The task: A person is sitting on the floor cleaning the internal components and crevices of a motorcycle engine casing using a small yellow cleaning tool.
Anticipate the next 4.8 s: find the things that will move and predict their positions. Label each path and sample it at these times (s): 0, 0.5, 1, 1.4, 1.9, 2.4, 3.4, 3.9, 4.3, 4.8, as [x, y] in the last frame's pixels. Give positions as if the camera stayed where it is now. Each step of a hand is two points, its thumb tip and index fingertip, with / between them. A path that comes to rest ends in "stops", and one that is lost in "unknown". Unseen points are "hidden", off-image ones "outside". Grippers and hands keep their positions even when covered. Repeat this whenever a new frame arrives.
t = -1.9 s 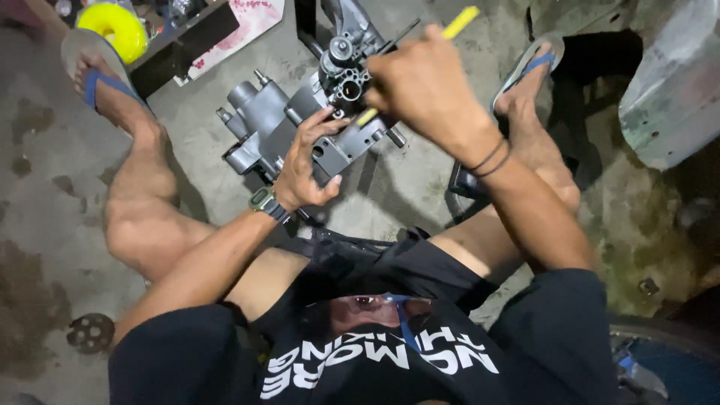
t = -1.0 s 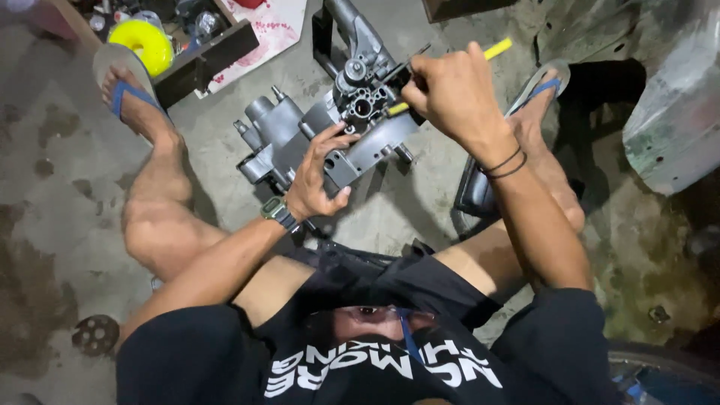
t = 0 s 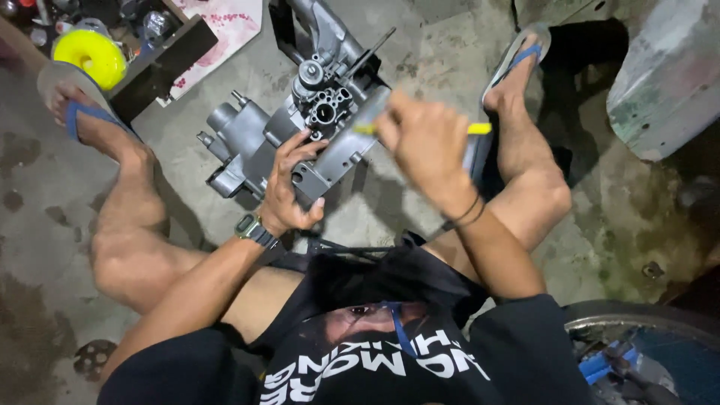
small yellow cleaning brush: [366, 129] [391, 93] [383, 110] [403, 92] [362, 137] [399, 111] [404, 116] [389, 86] [392, 89] [375, 88]
right hand: [387, 106]/[404, 115] [404, 85]/[421, 98] [400, 98]/[414, 104] [416, 111]/[407, 104] [386, 154]/[381, 146] [414, 128]/[412, 134] [421, 132]/[414, 114] [415, 112]/[408, 103] [415, 119]/[409, 107] [403, 105]/[403, 127]

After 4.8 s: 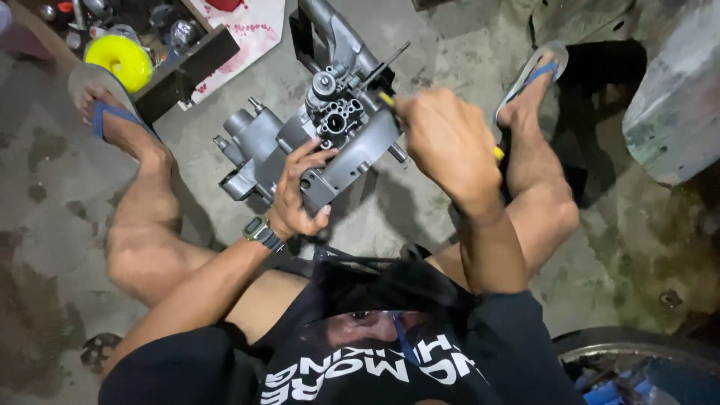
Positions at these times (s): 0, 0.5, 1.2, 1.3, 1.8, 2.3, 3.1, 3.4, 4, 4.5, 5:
small yellow cleaning brush: [387, 100] [387, 107] [398, 93] [379, 115] [393, 111] [381, 126] [377, 138] [376, 134] [401, 102] [389, 113] [375, 131]
left hand: [332, 212]/[325, 169] [331, 213]/[324, 167] [331, 208]/[325, 162] [330, 207]/[324, 163] [331, 206]/[326, 165] [331, 209]/[326, 166] [331, 209]/[328, 163] [332, 208]/[326, 162] [329, 206]/[319, 156] [328, 206]/[317, 153] [327, 203]/[304, 153]
right hand: [414, 118]/[413, 139] [419, 99]/[425, 113] [421, 125]/[427, 134] [404, 142]/[399, 143] [407, 141]/[400, 133] [406, 146]/[397, 139] [412, 153]/[397, 135] [408, 151]/[398, 141] [419, 131]/[407, 124] [416, 136]/[403, 126] [410, 149]/[393, 128]

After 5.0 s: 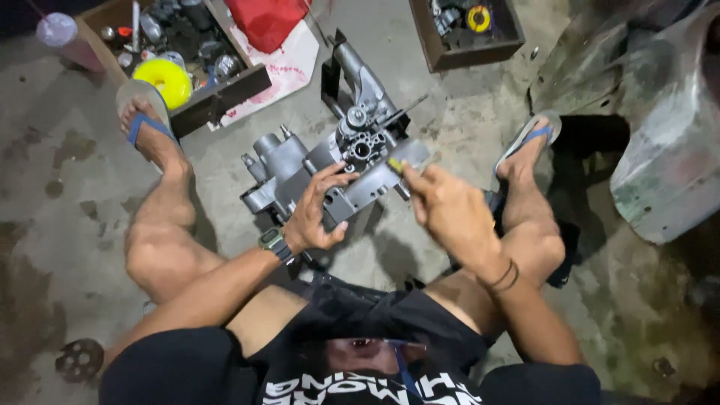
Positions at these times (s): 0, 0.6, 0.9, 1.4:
small yellow cleaning brush: [396, 165] [417, 160] [419, 157] [404, 155]
left hand: [347, 224]/[335, 175] [349, 227]/[349, 185] stops

